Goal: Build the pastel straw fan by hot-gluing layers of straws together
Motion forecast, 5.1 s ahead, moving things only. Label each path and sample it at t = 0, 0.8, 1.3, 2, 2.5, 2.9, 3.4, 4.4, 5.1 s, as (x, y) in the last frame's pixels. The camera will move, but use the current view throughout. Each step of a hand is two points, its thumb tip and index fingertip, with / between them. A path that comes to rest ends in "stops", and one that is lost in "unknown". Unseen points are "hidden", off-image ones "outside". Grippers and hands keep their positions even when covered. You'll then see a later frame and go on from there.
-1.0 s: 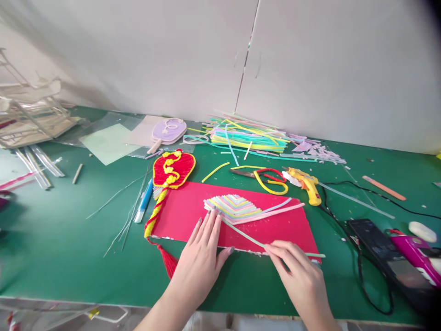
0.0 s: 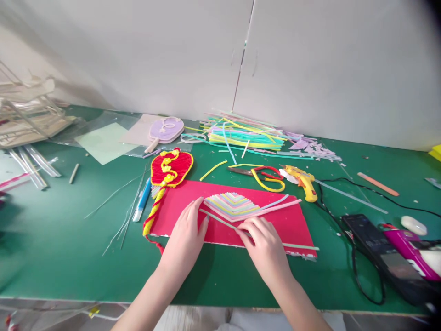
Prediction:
pale green straw: (239, 230) (237, 228) (238, 229) (237, 228) (237, 227) (237, 226) (234, 222) stops
left hand: (203, 217)/(202, 200) (220, 242)/(220, 216) (219, 240)/(219, 215) (221, 238)/(218, 214) (223, 240)/(219, 213) (224, 239)/(222, 213) stops
right hand: (240, 229)/(240, 234) (241, 228)/(239, 232) (241, 229)/(239, 232) (243, 227)/(240, 231) (242, 227)/(240, 230) (242, 226)/(240, 229) (239, 225)/(235, 225) (239, 224)/(234, 223) (239, 223)/(230, 219)

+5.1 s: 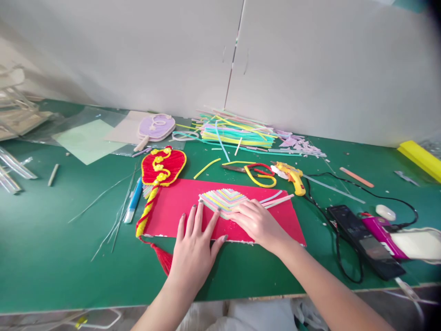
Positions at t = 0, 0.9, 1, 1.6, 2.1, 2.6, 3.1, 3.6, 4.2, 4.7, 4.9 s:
pastel striped straw fan: (225, 200) (225, 200) (225, 200) (225, 200) (225, 200) (225, 200) (225, 200) (227, 200) (230, 204) (231, 205) (233, 196)
pale green straw: (228, 217) (236, 216) (236, 216) (244, 217) (243, 214) (241, 214) (241, 216) (241, 220) stops
yellow hot glue gun: (291, 175) (291, 175) (291, 175) (291, 175) (291, 175) (291, 175) (291, 175) (291, 175) (293, 169) (315, 162) (321, 163)
left hand: (220, 234)/(218, 210) (220, 234)/(218, 210) (220, 234)/(218, 210) (219, 233)/(218, 209) (219, 234)/(217, 210) (218, 234)/(217, 210) (216, 223)/(211, 202) (216, 180)/(211, 186) (220, 203)/(218, 195) (225, 203)/(225, 193) (228, 197)/(223, 192)
right hand: (234, 218)/(225, 215) (245, 216)/(239, 216) (249, 216)/(242, 215) (256, 242)/(252, 219) (244, 243)/(249, 212) (243, 238)/(245, 209) (242, 236)/(243, 209) (292, 187)/(287, 184) (299, 177)/(299, 182) (313, 171)/(309, 173) (307, 170)/(312, 174)

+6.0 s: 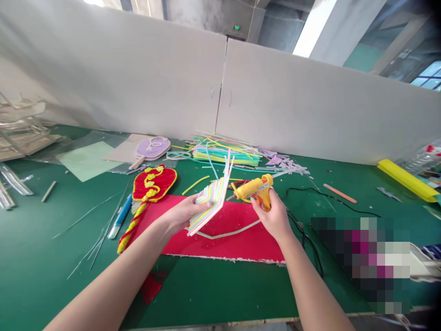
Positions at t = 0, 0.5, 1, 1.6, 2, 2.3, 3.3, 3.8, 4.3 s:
yellow hot glue gun: (256, 188) (252, 190) (253, 191) (254, 189) (255, 188) (257, 188) (261, 186) (262, 185) (265, 184)
right hand: (253, 200)/(259, 196) (253, 201)/(256, 195) (254, 201)/(256, 194) (255, 201)/(257, 196) (256, 200)/(259, 196) (258, 199)/(260, 196) (261, 197)/(265, 197) (262, 196)/(266, 196) (265, 195)/(267, 194)

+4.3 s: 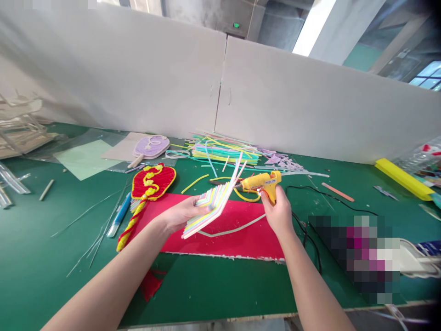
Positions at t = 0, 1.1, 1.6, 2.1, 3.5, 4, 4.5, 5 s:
pastel striped straw fan: (212, 203) (212, 203) (211, 202) (213, 205) (211, 213) stops
pale green straw: (222, 234) (222, 234) (222, 234) (224, 240) (214, 226) (213, 223) stops
yellow hot glue gun: (264, 182) (267, 181) (267, 191) (271, 196) stops
left hand: (214, 211)/(213, 205) (214, 212)/(213, 206) (218, 207)/(212, 204) (212, 212)/(210, 202) (202, 222)/(205, 225) (202, 230)/(205, 230) stops
right hand: (264, 194)/(266, 193) (262, 192)/(269, 193) (266, 195)/(273, 194) (237, 234)/(234, 233) (236, 226)/(230, 227) (234, 223)/(229, 225) (234, 219)/(230, 218) (234, 217)/(232, 217)

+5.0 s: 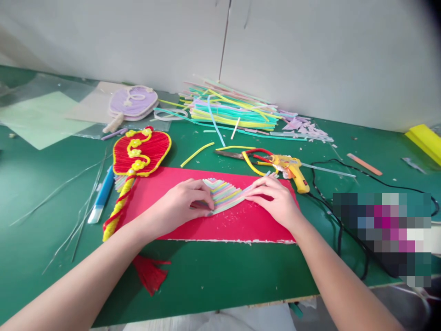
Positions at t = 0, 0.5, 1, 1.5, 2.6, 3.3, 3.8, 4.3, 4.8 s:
left hand: (211, 210)/(212, 212) (211, 210)/(212, 213) (211, 209)/(212, 212) (211, 210)/(212, 212) (212, 201)/(216, 204) (210, 203)/(216, 205) stops
right hand: (249, 196)/(246, 196) (248, 197)/(245, 197) (248, 197)/(245, 198) (244, 200)/(241, 201) (239, 215)/(231, 208) (234, 220)/(224, 212) (235, 218)/(226, 210) (249, 210)/(239, 205) (256, 203)/(246, 202)

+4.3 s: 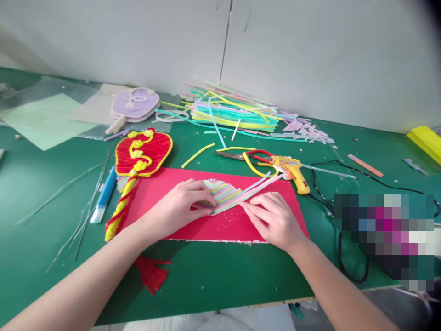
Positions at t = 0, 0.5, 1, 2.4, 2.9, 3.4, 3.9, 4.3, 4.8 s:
pastel striped straw fan: (223, 195) (222, 195) (222, 195) (217, 195) (218, 196) (209, 202) (224, 179) (224, 178) (234, 175)
pale green straw: (229, 206) (229, 207) (229, 207) (228, 207) (231, 204) (235, 209) (239, 157) (223, 151) (217, 149)
left hand: (212, 207)/(215, 209) (210, 203)/(215, 208) (209, 204)/(215, 208) (208, 192)/(211, 191) (224, 198)/(236, 187) (235, 199)/(237, 190) (228, 144)/(215, 148) (221, 156)/(215, 159) (237, 156)/(235, 151)
right hand: (250, 211)/(239, 206) (256, 204)/(246, 203) (257, 203)/(247, 198) (276, 186)/(264, 185) (277, 186)/(264, 189) (310, 182)/(301, 173) (264, 185)/(245, 184) (234, 181)/(231, 181) (248, 175)/(241, 174)

